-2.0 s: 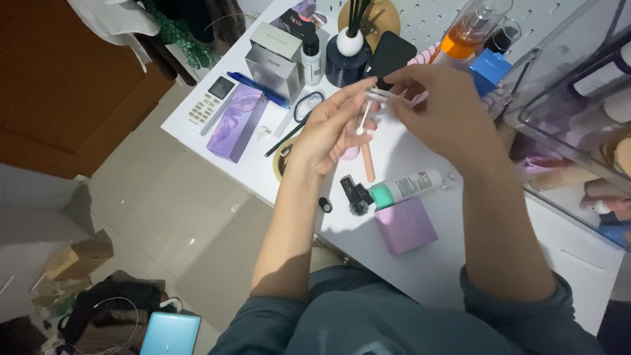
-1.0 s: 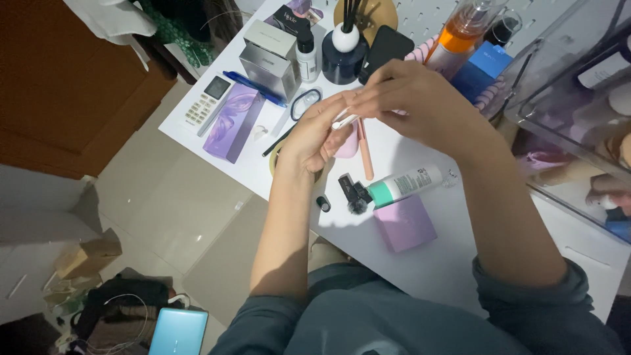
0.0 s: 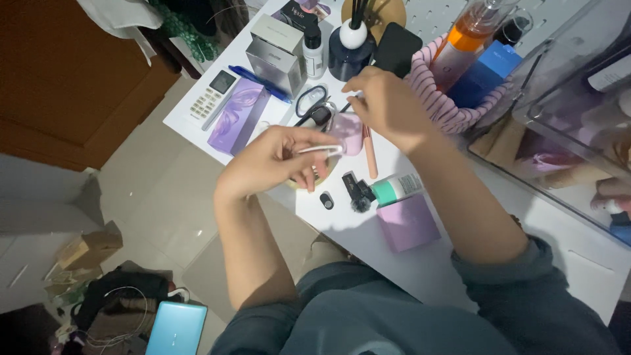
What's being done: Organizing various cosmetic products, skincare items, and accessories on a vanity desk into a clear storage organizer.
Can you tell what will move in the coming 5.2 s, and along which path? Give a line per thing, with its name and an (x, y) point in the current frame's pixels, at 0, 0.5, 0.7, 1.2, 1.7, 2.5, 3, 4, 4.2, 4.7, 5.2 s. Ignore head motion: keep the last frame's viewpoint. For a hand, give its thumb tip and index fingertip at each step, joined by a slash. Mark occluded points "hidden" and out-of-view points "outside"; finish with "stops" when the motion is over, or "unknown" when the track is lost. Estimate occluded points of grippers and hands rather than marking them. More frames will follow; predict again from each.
small clear case with cotton swabs: (327, 146) (322, 149) (320, 146) (322, 132) (360, 117) (471, 162) (498, 183) (515, 183) (514, 186) (507, 189) (510, 190)
left hand: (320, 154)/(338, 138) (316, 161)/(333, 147) (312, 157)/(329, 144) (319, 142)/(333, 131) (346, 134)/(359, 123) (465, 163)/(474, 158) (487, 159)/(493, 189) (510, 195)/(520, 180) (507, 194)/(514, 176) (501, 199)/(509, 185) (504, 198)/(511, 178)
right hand: (349, 98)/(347, 86) (331, 98)/(319, 87) (330, 94)/(319, 84) (351, 93)/(352, 79) (377, 125)/(378, 101) (495, 195)/(507, 159) (512, 204)/(528, 175) (535, 203)/(552, 179) (537, 207)/(552, 182) (534, 215)/(546, 198) (529, 214)/(547, 191)

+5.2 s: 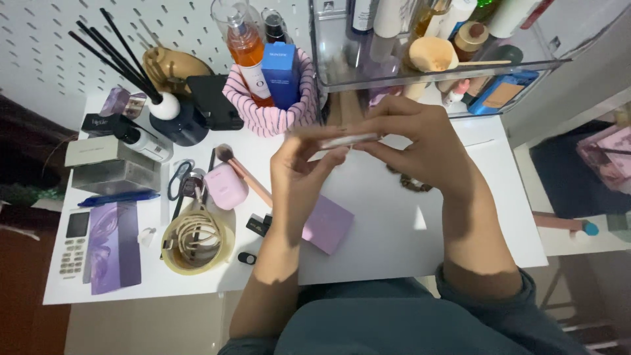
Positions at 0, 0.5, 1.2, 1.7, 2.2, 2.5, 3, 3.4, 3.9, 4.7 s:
small clear case with cotton swabs: (349, 140) (361, 142) (522, 32) (511, 47) (511, 56) (507, 57) stops
brown wooden bead string: (410, 180) (410, 180) (410, 180) (410, 180) (410, 180) (410, 180) (410, 180) (410, 180) (405, 175) (352, 146)
left hand: (342, 153)/(334, 136) (347, 155)/(347, 140) (369, 153)/(365, 147) (367, 150)/(367, 145) (376, 153)/(376, 144) (375, 153)/(375, 145) (367, 152)/(365, 145) (354, 166)/(354, 153) (337, 154)/(334, 143) (341, 140)/(352, 131)
right hand: (359, 153)/(350, 131) (380, 136)/(366, 125) (565, 25)/(566, 19) (547, 34)/(546, 22) (535, 50)/(542, 38) (530, 48)/(534, 51) (401, 129)/(410, 116) (410, 157)/(409, 138) (391, 163)/(399, 156) (372, 160)/(368, 144)

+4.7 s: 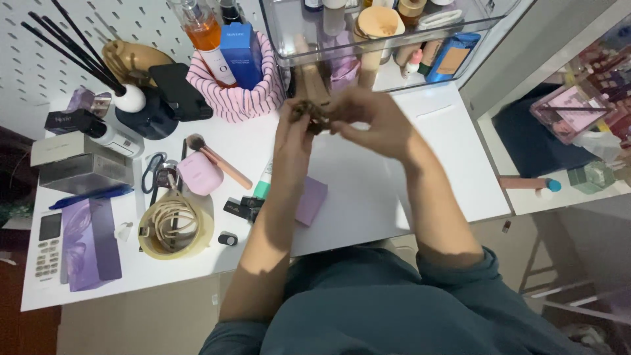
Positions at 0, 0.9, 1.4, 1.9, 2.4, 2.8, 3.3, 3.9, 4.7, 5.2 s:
brown wooden bead string: (314, 115) (290, 114) (320, 112) outside outside (463, 1) (457, 4) outside stops
white cotton swab: (435, 111) (435, 111) (435, 111) (435, 111) (435, 111) (435, 111) (435, 111) (404, 105) (335, 91) outside
left hand: (304, 113)/(314, 103) (287, 110)/(301, 103) (315, 116)/(323, 100) (300, 112)/(308, 92) (292, 116)/(299, 97) (295, 118)/(304, 104) (298, 117)/(310, 108) (299, 115)/(313, 105) stops
right hand: (336, 128)/(329, 112) (302, 135)/(294, 105) (330, 126)/(311, 109) outside outside outside (476, 6)/outside (429, 123)/(428, 105) (353, 103)/(338, 87) unknown

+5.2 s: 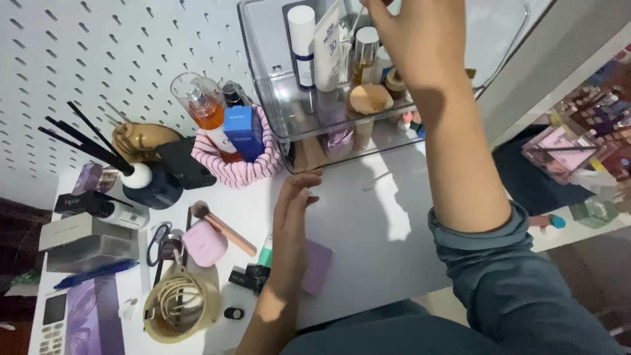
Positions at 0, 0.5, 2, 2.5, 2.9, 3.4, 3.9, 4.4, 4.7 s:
white cotton swab: (339, 92) (342, 17) (338, 13) hidden hidden hidden hidden (354, 56) (343, 96)
clear square box of cotton swabs: hidden (335, 41) (335, 41) hidden hidden hidden hidden (335, 80) (330, 102)
white SPF 30 sunscreen tube: (329, 47) (329, 47) (280, 59) (268, 26) stops
left hand: (304, 191)/(317, 181) (334, 164)/(326, 146) outside (334, 29)/(335, 7) (331, 31)/(325, 19) (328, 26)/(325, 23) outside (352, 100)/(314, 38) (350, 119)/(307, 68)

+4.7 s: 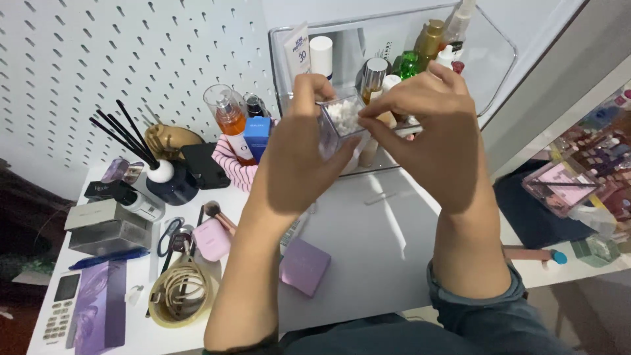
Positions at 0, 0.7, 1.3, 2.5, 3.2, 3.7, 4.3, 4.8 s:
clear square box of cotton swabs: (343, 122) (347, 127) (342, 130) (341, 78) (313, 134) (316, 135) (310, 137) (314, 121)
left hand: (359, 138)/(327, 92) (359, 148)/(330, 93) (353, 177)/(320, 88) (313, 147)/(293, 108) (329, 137)/(302, 118) (328, 141)/(303, 123) (321, 140)/(296, 124) (328, 132)/(299, 107)
right hand: (362, 121)/(370, 115) (372, 157)/(368, 131) (368, 142)/(355, 108) (349, 76)/(342, 47) (327, 103)/(333, 94) (351, 106)/(347, 101) (344, 109)/(346, 111) (366, 58)/(359, 35)

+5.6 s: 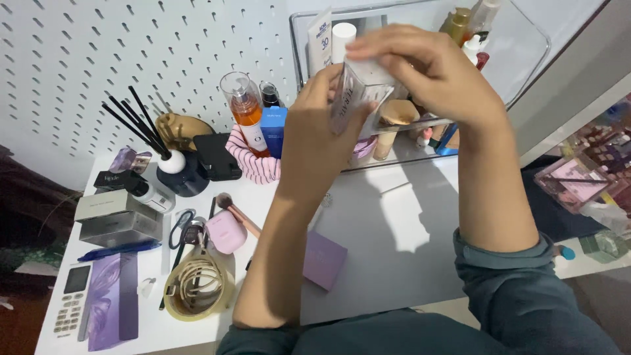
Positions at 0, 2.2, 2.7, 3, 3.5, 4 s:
clear square box of cotton swabs: (361, 99) hidden hidden hidden (366, 84) (366, 84)
left hand: (376, 104)/(344, 64) (318, 110)/(295, 55) (319, 108)/(305, 64) (324, 105)/(308, 66) (331, 109)/(321, 71) (384, 120)/(375, 103)

